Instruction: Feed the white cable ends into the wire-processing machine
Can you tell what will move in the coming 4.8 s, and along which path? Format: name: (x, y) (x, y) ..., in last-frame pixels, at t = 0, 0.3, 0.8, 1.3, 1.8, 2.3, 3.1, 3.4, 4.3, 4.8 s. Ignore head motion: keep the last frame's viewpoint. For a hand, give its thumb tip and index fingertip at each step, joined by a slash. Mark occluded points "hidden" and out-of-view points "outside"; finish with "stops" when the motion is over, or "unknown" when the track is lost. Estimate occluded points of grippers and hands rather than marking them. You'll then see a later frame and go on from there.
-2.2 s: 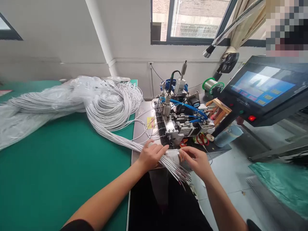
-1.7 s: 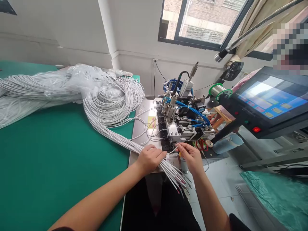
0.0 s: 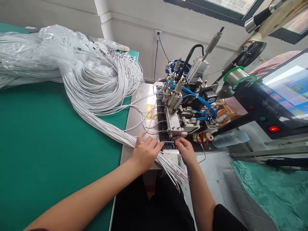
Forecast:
bundle of white cables: (99, 124) (96, 123) (101, 126) (94, 131) (93, 136) (92, 136) (95, 136) (99, 134) (92, 132) (89, 132)
white cable: (168, 142) (168, 142) (164, 136) stops
left hand: (156, 146)/(163, 143) (157, 148)/(163, 143) (155, 147)/(161, 142) (154, 148)/(157, 143) (154, 149)/(156, 144) (153, 149)/(156, 144) (157, 155)/(155, 150) (155, 154)/(156, 150) (156, 155)/(159, 150) (157, 157)/(161, 153)
right hand: (175, 140)/(177, 146) (176, 141)/(177, 148) (192, 163)/(191, 170) (190, 215)/(188, 219) outside outside (183, 225)/(180, 230) (173, 221)/(169, 223) (176, 212)/(173, 214) (214, 198)/(207, 193)

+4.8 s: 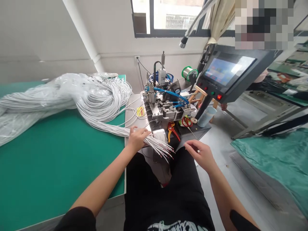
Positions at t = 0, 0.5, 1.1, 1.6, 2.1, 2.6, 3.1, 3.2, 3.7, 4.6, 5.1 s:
bundle of white cables: (101, 126) (103, 126) (104, 123) (108, 122) (106, 120) (107, 120) (104, 123) (103, 123) (101, 124) stops
white cable: hidden (153, 131) (153, 125) (155, 127) (158, 125) (157, 126) stops
left hand: (149, 137)/(152, 134) (150, 133)/(152, 130) (143, 130)/(147, 130) (150, 130)/(152, 131) (149, 130)/(155, 127) (147, 132)/(152, 128) stops
right hand: (186, 145)/(185, 148) (154, 131)/(154, 133) (160, 122)/(160, 125) (157, 121)/(158, 126) (164, 124)/(164, 127) (161, 125)/(163, 129) (167, 133)/(168, 137) (173, 140)/(173, 144) (194, 155)/(195, 159) (200, 152)/(199, 154) (204, 158)/(205, 161)

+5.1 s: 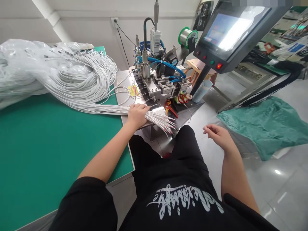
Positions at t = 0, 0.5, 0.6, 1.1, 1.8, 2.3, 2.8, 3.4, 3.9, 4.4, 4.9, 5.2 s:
bundle of white cables: (89, 108) (91, 107) (92, 107) (95, 106) (96, 106) (95, 106) (96, 109) (100, 109) stops
white cable: hidden hidden hidden hidden (168, 116) (166, 109) (161, 105) (156, 105) (156, 106) (149, 100) stops
left hand: (146, 114)/(150, 108) (147, 114)/(150, 108) (147, 114)/(151, 108) (146, 113)/(151, 109) (150, 113)/(155, 112) (150, 113)/(158, 112) (150, 115)/(157, 109) (147, 112)/(151, 109) (147, 113)/(150, 108) (147, 112)/(150, 108) (149, 110)/(155, 109) (150, 110)/(154, 108)
right hand: (204, 128)/(204, 131) (204, 129)/(205, 132) (200, 130)/(201, 134) (182, 116)/(181, 118) (175, 119)/(176, 122) (172, 105)/(172, 107) (168, 98)/(166, 100) (161, 102)/(162, 105) (161, 104)/(164, 107) (167, 106)/(169, 110) (167, 114)/(169, 117) (166, 105)/(167, 107)

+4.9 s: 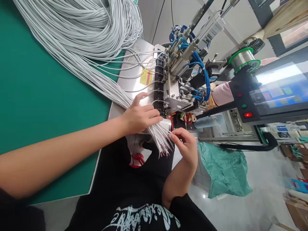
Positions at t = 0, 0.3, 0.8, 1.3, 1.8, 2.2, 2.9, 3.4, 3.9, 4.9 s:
bundle of white cables: (84, 73) (83, 73) (79, 70) (80, 69) (79, 68) stops
white cable: (166, 130) (167, 120) (167, 116) (165, 114) (162, 111) (161, 111) (158, 100) stops
white cable: hidden hidden hidden hidden hidden hidden (165, 126) (168, 117) (164, 116) (163, 112)
left hand: (154, 117)/(162, 120) (156, 118)/(161, 118) (154, 113)/(155, 117) (153, 111)/(158, 114) (149, 110)/(156, 111) (146, 112)/(155, 111) (152, 111)/(157, 113) (154, 112)/(161, 113) (152, 111)/(157, 114) (148, 112)/(157, 110)
right hand: (172, 135)/(171, 137) (177, 121)/(175, 124) (179, 114)/(175, 114) (171, 115)/(171, 116) (170, 112)/(170, 118) (169, 112)/(171, 118) (174, 129)/(172, 130) (176, 120)/(175, 121) (176, 114)/(172, 114) (170, 112)/(170, 119)

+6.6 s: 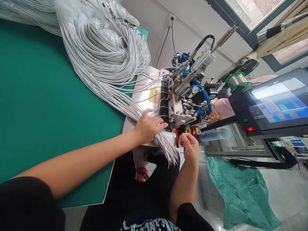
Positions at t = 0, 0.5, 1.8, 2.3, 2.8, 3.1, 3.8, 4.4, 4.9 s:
white cable: hidden hidden (170, 139) (173, 141) (176, 133) (173, 131) (170, 129) (170, 126) (168, 125)
left hand: (157, 125)/(166, 125) (162, 127)/(166, 126) (162, 127)/(161, 129) (163, 130)/(165, 132) (164, 132)/(167, 133) (166, 131)/(159, 133) (154, 126)/(158, 129) (154, 126)/(163, 125) (154, 127)/(162, 125)
right hand: (182, 134)/(181, 141) (180, 139)/(178, 141) (178, 142)/(175, 143) (179, 146)/(177, 149) (186, 131)/(184, 130) (185, 129)/(181, 128) (182, 129)/(177, 128) (175, 127)/(174, 129) (174, 126)/(175, 131)

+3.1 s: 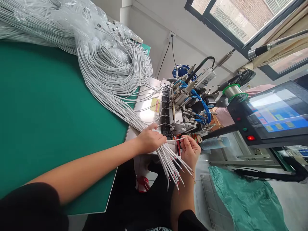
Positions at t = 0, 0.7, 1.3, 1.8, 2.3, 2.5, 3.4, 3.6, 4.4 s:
white cable: (174, 140) (171, 137) (170, 134) (169, 134) (165, 124) (165, 124) hidden hidden hidden
white cable: hidden hidden hidden hidden hidden (169, 148) (172, 137) (170, 136) (168, 133)
left hand: (167, 140)/(160, 141) (155, 134)/(159, 138) (156, 134)/(164, 133) (155, 135)/(163, 134) (153, 136)/(163, 132) (155, 135)/(163, 134) (160, 134)/(162, 137) (157, 134)/(162, 137) (155, 134)/(165, 133)
right hand: (185, 138)/(182, 136) (183, 138)/(178, 136) (176, 136)/(175, 137) (175, 135)/(176, 139) (182, 145)/(179, 149) (174, 153)/(174, 154) (182, 137)/(175, 135) (182, 137)/(174, 135) (175, 134)/(174, 138)

